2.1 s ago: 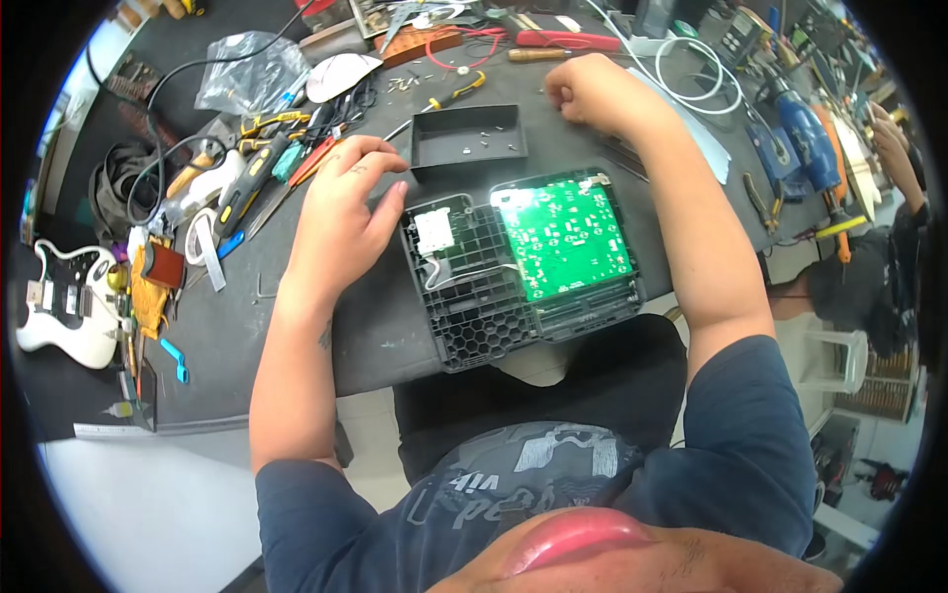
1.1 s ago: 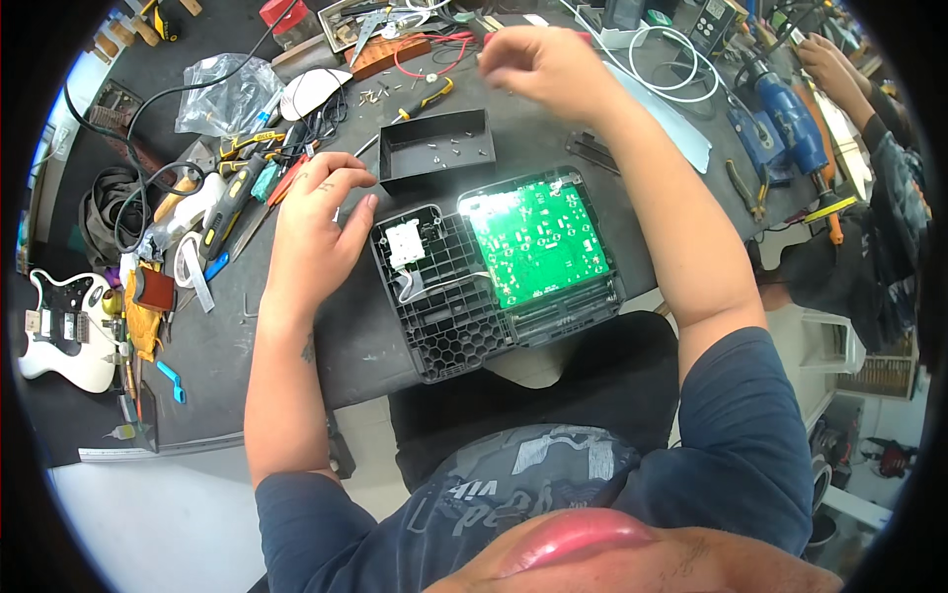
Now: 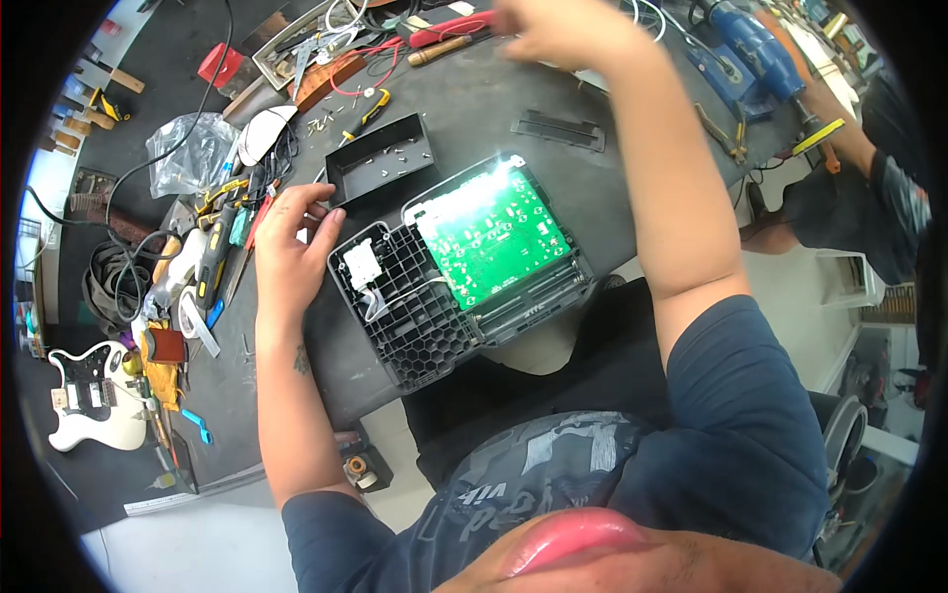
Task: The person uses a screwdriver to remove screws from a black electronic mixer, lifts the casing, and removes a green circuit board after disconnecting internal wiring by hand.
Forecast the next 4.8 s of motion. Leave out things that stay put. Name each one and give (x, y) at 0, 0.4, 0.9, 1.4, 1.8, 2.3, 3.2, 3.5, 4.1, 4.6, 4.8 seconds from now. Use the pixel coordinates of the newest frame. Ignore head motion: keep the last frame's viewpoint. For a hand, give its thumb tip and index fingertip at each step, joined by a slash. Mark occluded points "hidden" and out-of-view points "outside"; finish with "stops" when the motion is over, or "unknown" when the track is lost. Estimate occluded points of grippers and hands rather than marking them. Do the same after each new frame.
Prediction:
thin pale notched sheet: (594, 79) (537, 16) (389, 91) (423, 61) (407, 84) (409, 99) (412, 128) stops
flat black plastic strip: (560, 130) (560, 130) (560, 130) (560, 130) (560, 130) (560, 130) (536, 114) (501, 80) (352, 153) stops
left hand: (337, 212)/(332, 188) (353, 208)/(348, 187) (357, 204)/(350, 185) (355, 200)/(346, 183) (354, 202)/(348, 170) (338, 201)/(330, 182) (359, 186)/(337, 152) (362, 177)/(337, 149) (331, 182)/(307, 152) (278, 199)/(272, 192) (250, 194)/(248, 189)
right hand: (513, 47)/(515, 32) (583, 31)/(583, 22) (440, 35)/(441, 37) (429, 30)/(430, 30) (446, 67)/(445, 58) (456, 57)/(457, 41) (563, 124)/(562, 97) (534, 77)/(530, 44) (400, 50)/(409, 37) (433, 117)/(441, 107) (439, 114)/(449, 103)

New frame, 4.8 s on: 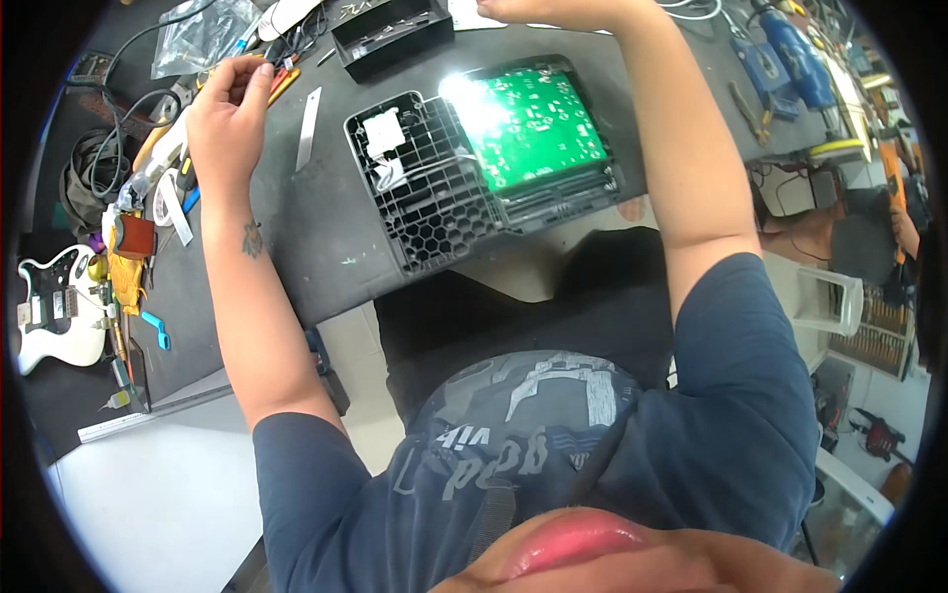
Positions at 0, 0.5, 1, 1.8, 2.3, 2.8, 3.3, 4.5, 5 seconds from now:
yellow and black screwdriver: (332, 52) (332, 52) (332, 52) (332, 52) (332, 52) (327, 7) (491, 71) (498, 98) (505, 97)
left hand: (269, 63)/(268, 60) (341, 76)/(336, 65) (193, 200)/(191, 190) (312, 59)/(309, 51) (315, 67)/(316, 62) (394, 58)/(399, 41) (483, 143)/(493, 123) (499, 131)/(517, 119) (509, 137)/(507, 121)
right hand: (496, 15)/(507, 9) (546, 126)/(543, 112) (623, 35)/(615, 38) (557, 310)/(575, 312) (511, 300)/(519, 294) (520, 261)/(527, 253) (566, 309)/(576, 280) (550, 37)/(535, 20) (537, 45)/(506, 28)

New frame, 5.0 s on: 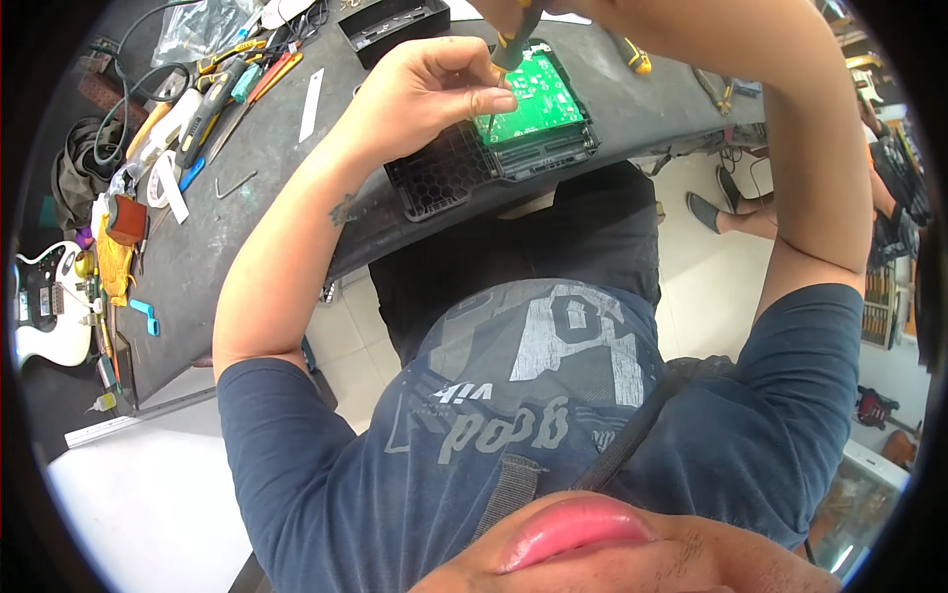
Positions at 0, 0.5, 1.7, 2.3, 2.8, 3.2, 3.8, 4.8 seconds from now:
yellow and black screwdriver: (504, 62) (503, 60) (471, 50) (422, 15) outside outside (580, 49) (613, 47)
left hand: (505, 99)/(502, 87) (512, 89)/(527, 70) (491, 87)/(497, 69) (452, 44)/(457, 29) outside (462, 11)/(462, 12) (580, 75)/(585, 69) (584, 81)/(582, 80)
right hand: (539, 10)/outside (550, 33)/(520, 12) (522, 96)/(525, 78) (477, 99)/(487, 89) outside outside outside outside

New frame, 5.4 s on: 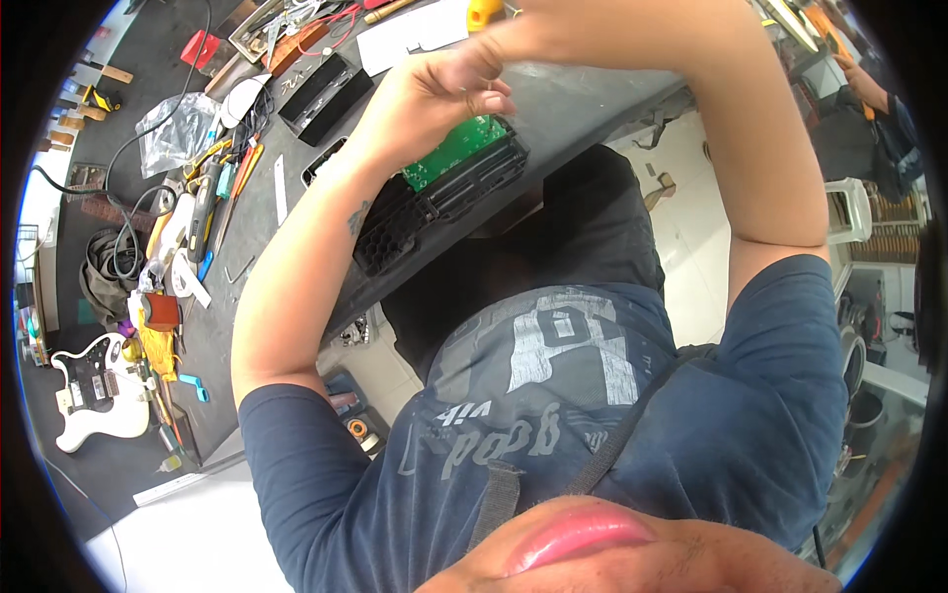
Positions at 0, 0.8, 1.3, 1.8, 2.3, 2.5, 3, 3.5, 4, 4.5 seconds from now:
black mixer casing with green circuit board: (421, 181) (421, 181) (421, 181) (421, 181) (421, 181) (421, 181) (410, 161) (372, 157) (261, 203) (257, 224)
yellow and black screwdriver: (483, 37) (464, 71) (363, 40) (258, 181) (253, 184) (247, 192) (247, 192) (247, 192) (247, 192) hidden
left hand: (502, 93)/(505, 84) (482, 95)/(485, 85) (387, 60)/(386, 47) (258, 187)/(251, 188) (256, 190)/(246, 186) (292, 174)/(277, 151) (418, 247)/(367, 122) (313, 175)/(287, 108) (221, 217)/(249, 137) (200, 208)/(238, 151)
right hand: (502, 29)/(482, 3) (470, 31)/(444, 26) (492, 119)/(490, 110) (371, 69)/(363, 62) (474, 105)/(458, 80) (515, 164)/(467, 89) (509, 185)/(472, 68) (456, 164)/(418, 38) (292, 274)/(241, 110) (274, 244)/(245, 154)

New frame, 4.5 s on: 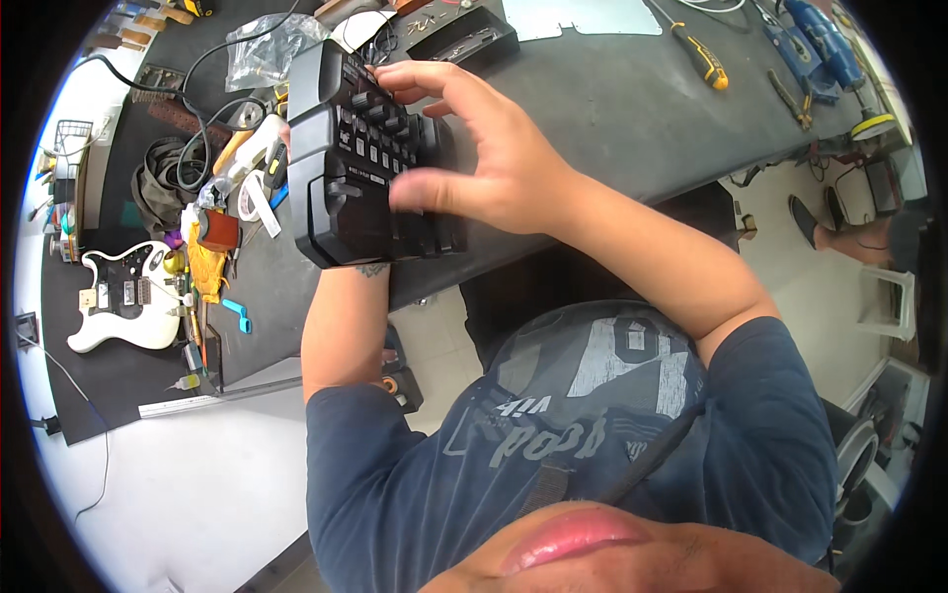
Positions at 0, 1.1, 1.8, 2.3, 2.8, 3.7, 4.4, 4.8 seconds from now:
left hand: (301, 127)/(362, 75) (341, 102)/(368, 68) (340, 95)/(369, 67) (336, 102)/(368, 73) (341, 109)/(372, 81) (343, 108)/(377, 82) (343, 117)/(376, 90) (354, 116)/(386, 92)
right hand: (400, 191)/(387, 78) (396, 120)/(391, 95) (397, 125)/(386, 93) (395, 123)/(393, 94) (381, 110)/(380, 82) (388, 103)/(379, 81) (373, 103)/(407, 86) (384, 120)/(415, 90)

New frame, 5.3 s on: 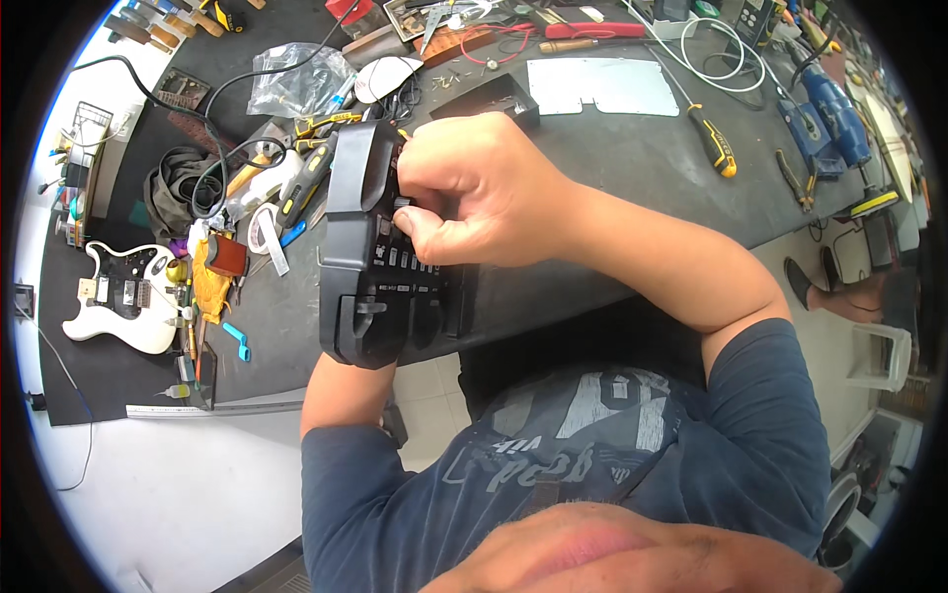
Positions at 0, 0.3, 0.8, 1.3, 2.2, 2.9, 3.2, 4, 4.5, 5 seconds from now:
black mixer casing with green circuit board: (382, 245) (388, 245) (397, 239) (396, 238) (390, 243) (398, 244) (400, 236) (400, 232) (393, 229) (400, 235)
small black knob: (403, 203) (414, 200) (517, 159) (547, 185) hidden hidden (605, 164) hidden hidden hidden
small black knob: (404, 194) (404, 194) (404, 194) (404, 194) hidden (580, 150) (611, 149) hidden hidden hidden
left hand: (391, 188)/(416, 162) (412, 199)/(424, 172) (377, 162)/(426, 140) (369, 168)/(425, 135) (385, 174)/(436, 154) (379, 158)/(431, 143) (382, 163)/(432, 133) (386, 153)/(429, 136) (385, 163)/(419, 122) (389, 161)/(425, 128)
right hand: (416, 214)/(436, 196) (419, 214)/(444, 195) (519, 164)/(540, 159) (553, 185)/(565, 172) (444, 221)/(455, 199) (581, 155)/(596, 145) (614, 118)/(621, 108) (494, 103)/(491, 89) (452, 230)/(468, 201) (455, 225)/(474, 208)

